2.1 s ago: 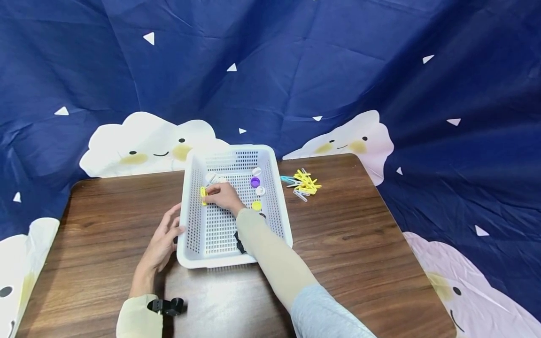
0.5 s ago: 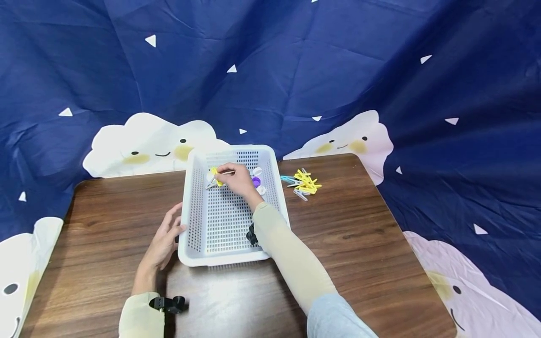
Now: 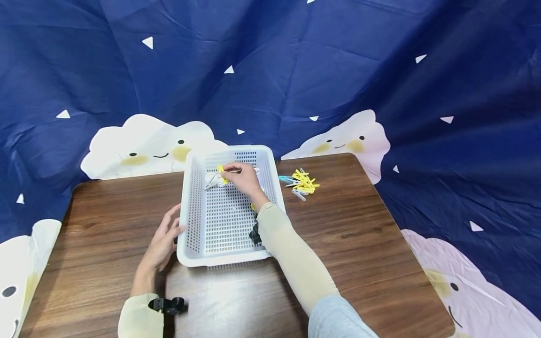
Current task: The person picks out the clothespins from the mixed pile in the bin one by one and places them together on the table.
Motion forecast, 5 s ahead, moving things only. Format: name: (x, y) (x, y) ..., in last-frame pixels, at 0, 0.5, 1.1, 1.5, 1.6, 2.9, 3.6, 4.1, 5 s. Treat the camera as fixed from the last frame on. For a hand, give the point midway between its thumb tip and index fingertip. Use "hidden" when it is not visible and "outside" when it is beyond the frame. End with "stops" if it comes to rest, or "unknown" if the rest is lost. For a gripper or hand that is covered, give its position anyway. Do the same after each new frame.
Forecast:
yellow clothespin: (223, 175) (235, 166) (250, 162) (261, 161) (262, 161) (294, 165) (305, 175) (311, 185) (317, 192)
right hand: (228, 171) (241, 163) (255, 159) (266, 158) (268, 157) (299, 160) (311, 171) (317, 181) (324, 189)

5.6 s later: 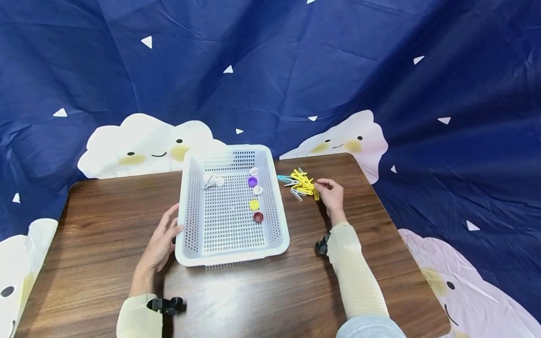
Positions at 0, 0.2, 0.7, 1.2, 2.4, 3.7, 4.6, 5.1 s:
right hand: (322, 182) (320, 179) (312, 170) (301, 157) (272, 150) (242, 168) (224, 180) (221, 180)

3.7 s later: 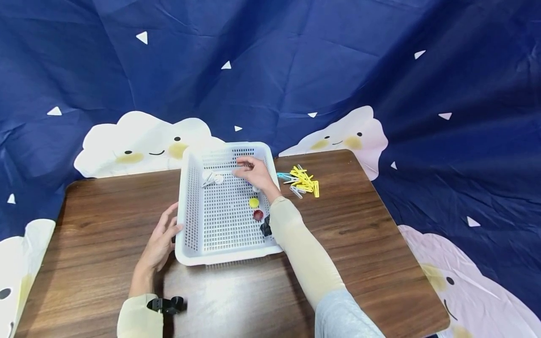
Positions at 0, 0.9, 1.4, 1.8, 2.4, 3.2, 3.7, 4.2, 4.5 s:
white clothespin: (209, 181) (209, 181) (209, 181) (209, 182) (208, 186) (213, 178) (219, 171) (226, 165) (230, 162)
right hand: (242, 166) (223, 178) (220, 178) (217, 179) (216, 183) (222, 177) (229, 168) (238, 162) (242, 160)

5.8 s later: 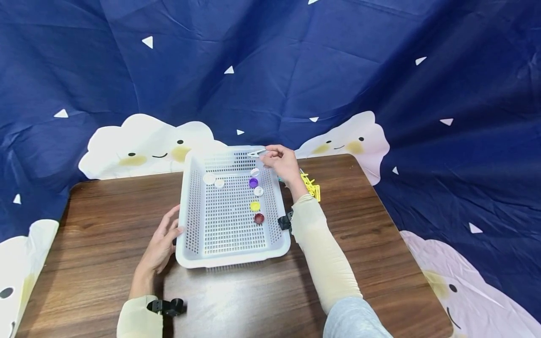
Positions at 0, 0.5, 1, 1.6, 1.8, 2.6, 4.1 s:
white clothespin: (258, 153) (270, 154) (281, 160) (289, 168) (291, 172) (299, 184) (303, 188)
right hand: (269, 153) (281, 155) (291, 161) (301, 169) (302, 173) (310, 184) (316, 185)

